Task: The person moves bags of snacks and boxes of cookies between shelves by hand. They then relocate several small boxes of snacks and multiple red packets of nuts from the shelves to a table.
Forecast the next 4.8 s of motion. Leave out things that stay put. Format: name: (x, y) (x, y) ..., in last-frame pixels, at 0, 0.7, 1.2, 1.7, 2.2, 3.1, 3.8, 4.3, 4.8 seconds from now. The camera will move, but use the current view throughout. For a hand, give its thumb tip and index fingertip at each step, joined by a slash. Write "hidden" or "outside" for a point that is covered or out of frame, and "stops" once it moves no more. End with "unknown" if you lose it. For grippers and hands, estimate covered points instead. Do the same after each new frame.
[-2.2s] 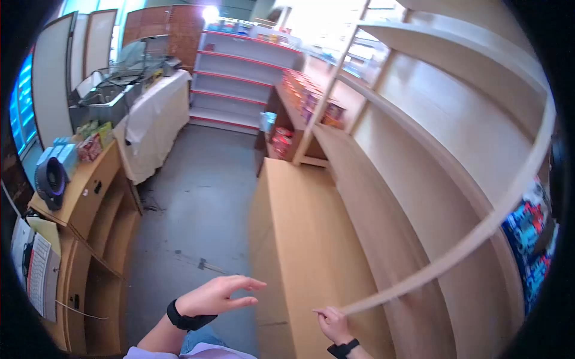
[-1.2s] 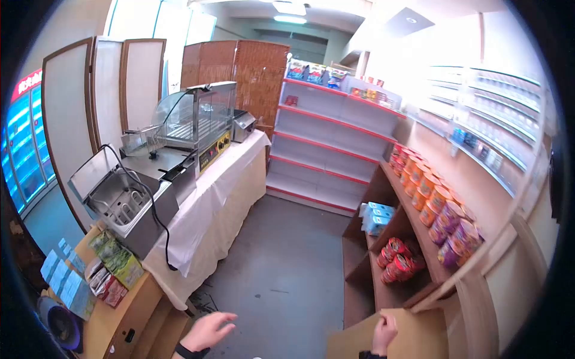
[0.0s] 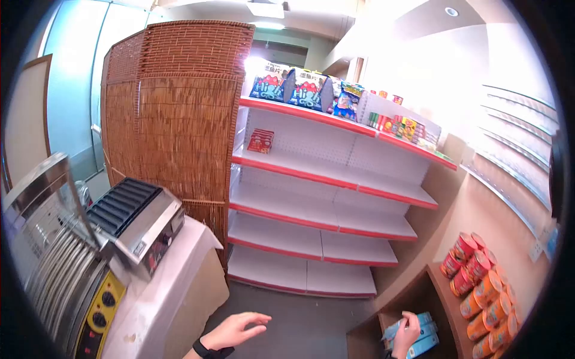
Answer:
blue and white squid chip bag: (271, 82) (271, 82) (278, 79) (275, 76) (281, 76) (313, 91) outside hidden hidden
blue and white squid chip bag: (307, 91) (307, 91) (307, 88) (307, 87) (305, 83) (356, 107) hidden hidden hidden
left hand: (263, 329)/(268, 318) (291, 84)/(294, 77) (280, 68)/(271, 60) (272, 72)/(261, 66) (276, 69)/(273, 66) (292, 98)/(289, 91) (372, 355)/(376, 353) unknown
right hand: (405, 319)/(403, 316) (318, 103)/(317, 102) (315, 77)/(322, 71) (309, 73)/(318, 73) (316, 68)/(317, 69) (388, 107)/(386, 107) unknown

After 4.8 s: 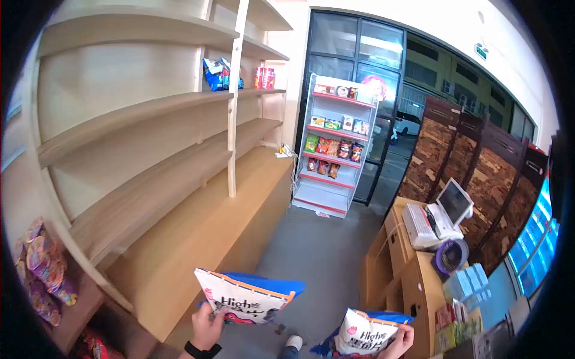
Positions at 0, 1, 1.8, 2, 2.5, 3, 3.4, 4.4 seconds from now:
blue and white squid chip bag: (247, 299) (284, 120) (249, 71) (242, 72) (240, 73) (239, 72) (264, 74) hidden
blue and white squid chip bag: (367, 335) (322, 151) (258, 67) (247, 71) (251, 74) (251, 73) (267, 74) hidden
left hand: (225, 310)/(219, 308) (278, 125)/(276, 124) (248, 65)/(245, 65) (241, 64)/(238, 63) (244, 79)/(237, 59) (242, 79)/(235, 59) (262, 81)/(266, 69) (346, 121)/(341, 112)
right hand: (402, 328)/(399, 327) (339, 147)/(338, 147) (271, 58)/(269, 56) (259, 60)/(257, 58) (252, 74)/(253, 60) (252, 75)/(253, 62) (271, 83)/(275, 72) (270, 150)/(270, 150)

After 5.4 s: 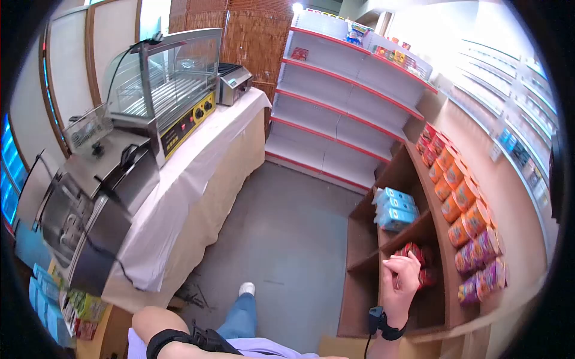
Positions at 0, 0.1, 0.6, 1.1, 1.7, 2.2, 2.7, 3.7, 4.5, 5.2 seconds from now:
blue Lonely God snack bag: (358, 34) (358, 34) (358, 34) (358, 34) (358, 34) (358, 37) (346, 29) (303, 28) (303, 43) (319, 76)
purple and white squid chip bag: hidden hidden (348, 31) (348, 31) (348, 31) (348, 31) (348, 31) (348, 31) (351, 31) (355, 87)
left hand: outside (318, 291)/(361, 286) (347, 79)/(359, 79) (334, 62)/(335, 56) (322, 52)/(320, 51) (322, 43)/(321, 46) (334, 36)/(330, 27) (312, 38)/(299, 31) (310, 46)/(306, 42) (316, 75)/(318, 69)
right hand: (387, 268)/(388, 265) (381, 227)/(381, 223) (384, 160)/(384, 160) (358, 80)/(357, 78) (361, 31)/(363, 31) (360, 27)/(361, 28) (351, 17)/(351, 17) (366, 27)/(366, 26) (368, 23)/(370, 22) (366, 76)/(367, 75)

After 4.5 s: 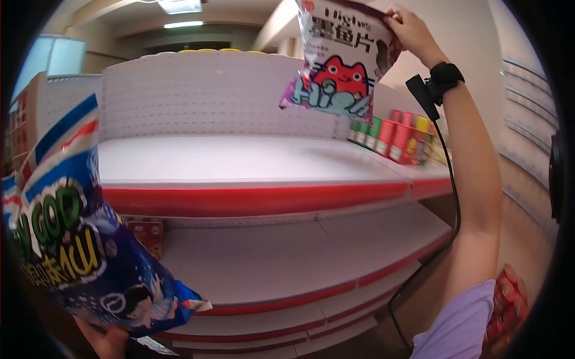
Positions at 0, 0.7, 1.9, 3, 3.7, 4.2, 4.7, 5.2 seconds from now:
blue Lonely God snack bag: (94, 247) (238, 336) hidden hidden hidden hidden hidden hidden
left hand: (110, 324)/(83, 277) outside/(227, 343) unknown

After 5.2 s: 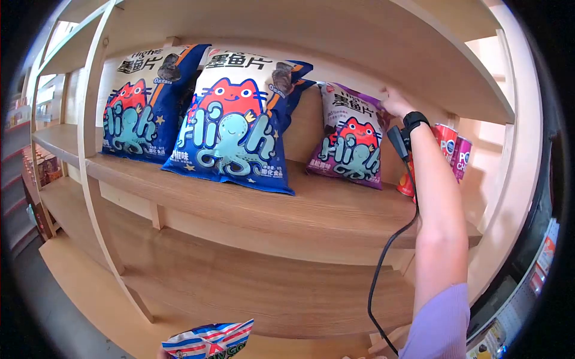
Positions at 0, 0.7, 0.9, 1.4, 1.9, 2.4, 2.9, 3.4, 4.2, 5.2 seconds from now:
blue Lonely God snack bag: (209, 343) (209, 293) (293, 253) (373, 141) (369, 148) (370, 147) hidden hidden hidden hidden
left hand: outside/(171, 343) outside/(202, 326) outside/(229, 315) outside/(221, 349) outside/(180, 355) outside unknown
right hand: (379, 103)/(378, 95) outside/(316, 279) (363, 354)/(344, 265) (377, 177)/(368, 175) (383, 173)/(373, 183) (431, 161)/(430, 132) (102, 331)/(98, 330) (60, 305)/(58, 303) unknown

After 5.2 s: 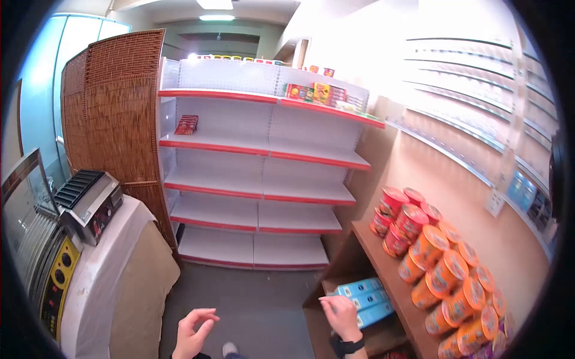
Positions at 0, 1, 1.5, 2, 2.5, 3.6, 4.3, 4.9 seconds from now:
pair of red cookie boxes: (299, 92) (299, 92) (298, 92) (292, 78) (247, 114) (223, 145) (229, 146) (227, 150)
left hand: (214, 323)/(216, 311) (231, 156)/(232, 154) (228, 150)/(227, 148) (243, 146)/(243, 141) (257, 120)/(246, 111) (231, 149)/(224, 144) (236, 150)/(230, 145) (233, 155)/(227, 150)
right hand: (324, 303)/(324, 301) (300, 91)/(299, 83) (298, 95)/(295, 86) (293, 83)/(291, 69) (258, 113)/(250, 99) (293, 94)/(292, 86) (296, 93)/(295, 86) (291, 93)/(290, 83)

